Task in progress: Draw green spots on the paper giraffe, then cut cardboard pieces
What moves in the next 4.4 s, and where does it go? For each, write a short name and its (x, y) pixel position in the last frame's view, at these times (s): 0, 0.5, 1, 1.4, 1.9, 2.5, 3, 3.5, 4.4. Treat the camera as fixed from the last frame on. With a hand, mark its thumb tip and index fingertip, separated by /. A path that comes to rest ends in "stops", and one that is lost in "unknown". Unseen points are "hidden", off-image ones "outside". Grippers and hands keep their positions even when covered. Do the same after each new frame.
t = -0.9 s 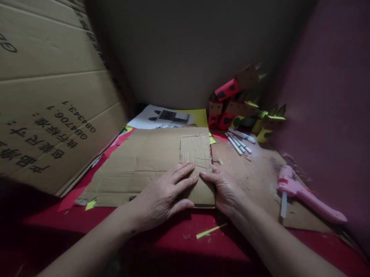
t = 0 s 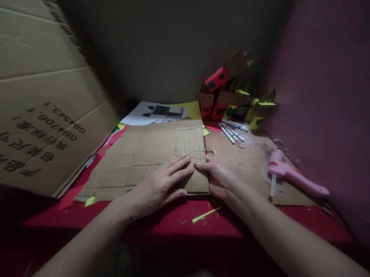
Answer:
large cardboard sheet: (148, 159) (148, 159) (151, 158) (150, 159) (147, 159) (148, 158) (151, 151) (154, 149) (148, 158)
small rectangular cardboard piece: (191, 158) (191, 156) (192, 156) (192, 156) (191, 156) (191, 158) (191, 162) stops
left hand: (186, 191)/(196, 169) (185, 190)/(196, 169) (183, 190)/(195, 169) (184, 190)/(196, 169) (184, 192)/(196, 171) (185, 188)/(185, 149) (182, 200)/(201, 152) (182, 198)/(204, 150) (177, 193)/(186, 149)
right hand: (193, 166)/(191, 155) (193, 165)/(191, 154) (194, 166)/(193, 152) (193, 166)/(192, 153) (188, 162)/(182, 160) (190, 162)/(189, 151) (191, 166)/(189, 150) (191, 166)/(189, 151) (189, 168)/(186, 153)

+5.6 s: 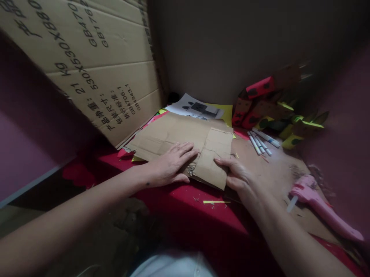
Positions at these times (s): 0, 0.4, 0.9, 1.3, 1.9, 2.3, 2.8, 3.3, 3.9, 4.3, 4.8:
large cardboard sheet: (180, 143) (178, 136) (177, 136) (177, 143) (180, 146) (176, 144) stops
left hand: (191, 180)/(200, 153) (190, 172)/(194, 164) (187, 170)/(189, 176) (189, 170)/(187, 175) (187, 170)/(187, 177) (189, 172)/(187, 179) (188, 172)/(187, 179) (188, 171)/(188, 178) (186, 174)/(191, 177) (185, 175)/(194, 174) (185, 176)/(195, 176)
right hand: (213, 161)/(211, 148) (215, 160)/(212, 148) (213, 162)/(211, 148) (213, 163)/(213, 153) (221, 164)/(228, 152) (221, 161)/(224, 145) (194, 178)/(192, 179) (195, 178)/(195, 180) (195, 177)/(196, 184) (195, 179)/(193, 183) (198, 175)/(193, 181)

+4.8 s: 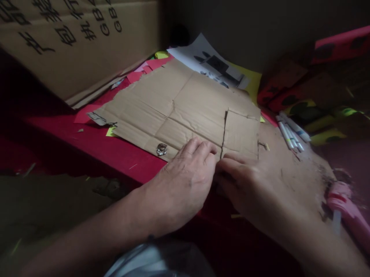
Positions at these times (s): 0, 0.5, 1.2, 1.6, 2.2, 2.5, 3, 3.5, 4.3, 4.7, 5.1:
left hand: (203, 172)/(217, 172) (201, 171)/(216, 168) (202, 170)/(214, 173) (199, 170)/(212, 173) (199, 172)/(213, 173) (199, 170)/(215, 172) (213, 166)/(216, 167) (213, 172)/(207, 172) (153, 205)/(153, 212) (209, 172)/(209, 176) (209, 169)/(199, 178)
right hand: (223, 171)/(213, 179) (224, 182)/(219, 193) (226, 190)/(223, 199) (221, 181)/(222, 192) (220, 177)/(216, 185) (223, 176)/(214, 179) (227, 175)/(223, 157) (224, 178)/(221, 157) (224, 179)/(219, 165) (223, 179)/(220, 181) (223, 176)/(218, 178)

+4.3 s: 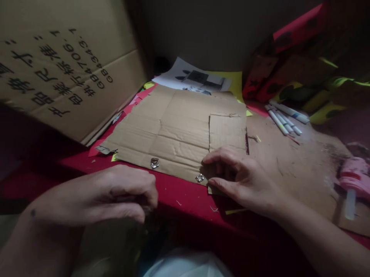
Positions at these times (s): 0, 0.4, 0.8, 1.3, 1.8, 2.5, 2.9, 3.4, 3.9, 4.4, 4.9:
left hand: (148, 211)/(147, 217) (195, 175)/(197, 178) (197, 172)/(191, 182) (195, 171)/(191, 178) (196, 176)/(196, 184) (201, 171)/(199, 180) (201, 176)/(204, 181) (200, 175)/(200, 177) (200, 183)/(196, 176) (201, 179)/(205, 168) (208, 173)/(213, 156)
right hand: (214, 178)/(204, 167) (211, 178)/(206, 181) (210, 176)/(205, 179) (211, 174)/(205, 178) (212, 176)/(205, 179) (219, 171)/(210, 174) (219, 170)/(209, 172) (218, 168)/(209, 168) (226, 188)/(210, 157) (218, 179)/(210, 152) (220, 172)/(214, 148)

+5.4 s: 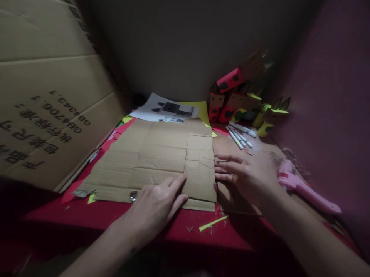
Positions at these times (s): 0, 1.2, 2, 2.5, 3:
large cardboard sheet: (154, 161) (160, 144) (49, 48) (140, 93) (195, 136)
small rectangular cardboard piece: (200, 166) (209, 160) (205, 157) (209, 205) hidden
left hand: (183, 194)/(186, 177) (167, 216)/(172, 204) (150, 178)/(151, 189) (109, 168)/(112, 151) (149, 166)/(151, 169)
right hand: (218, 163)/(219, 158) (213, 163)/(206, 147) (211, 159)/(219, 160) (221, 179)/(216, 172) unknown

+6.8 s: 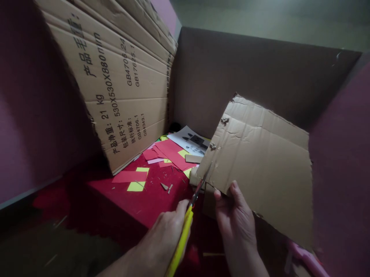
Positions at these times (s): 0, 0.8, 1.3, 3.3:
large cardboard sheet: (261, 165) (261, 171) (263, 168) (269, 165)
yellow-handled scissors: (190, 209) (194, 204) (197, 191) hidden
left hand: (192, 222)/(192, 214) (187, 215)/(189, 214) (191, 200)/(192, 202) unknown
right hand: (231, 182)/(235, 186) (224, 184)/(228, 186) (222, 182)/(227, 184) (221, 174)/(223, 178)

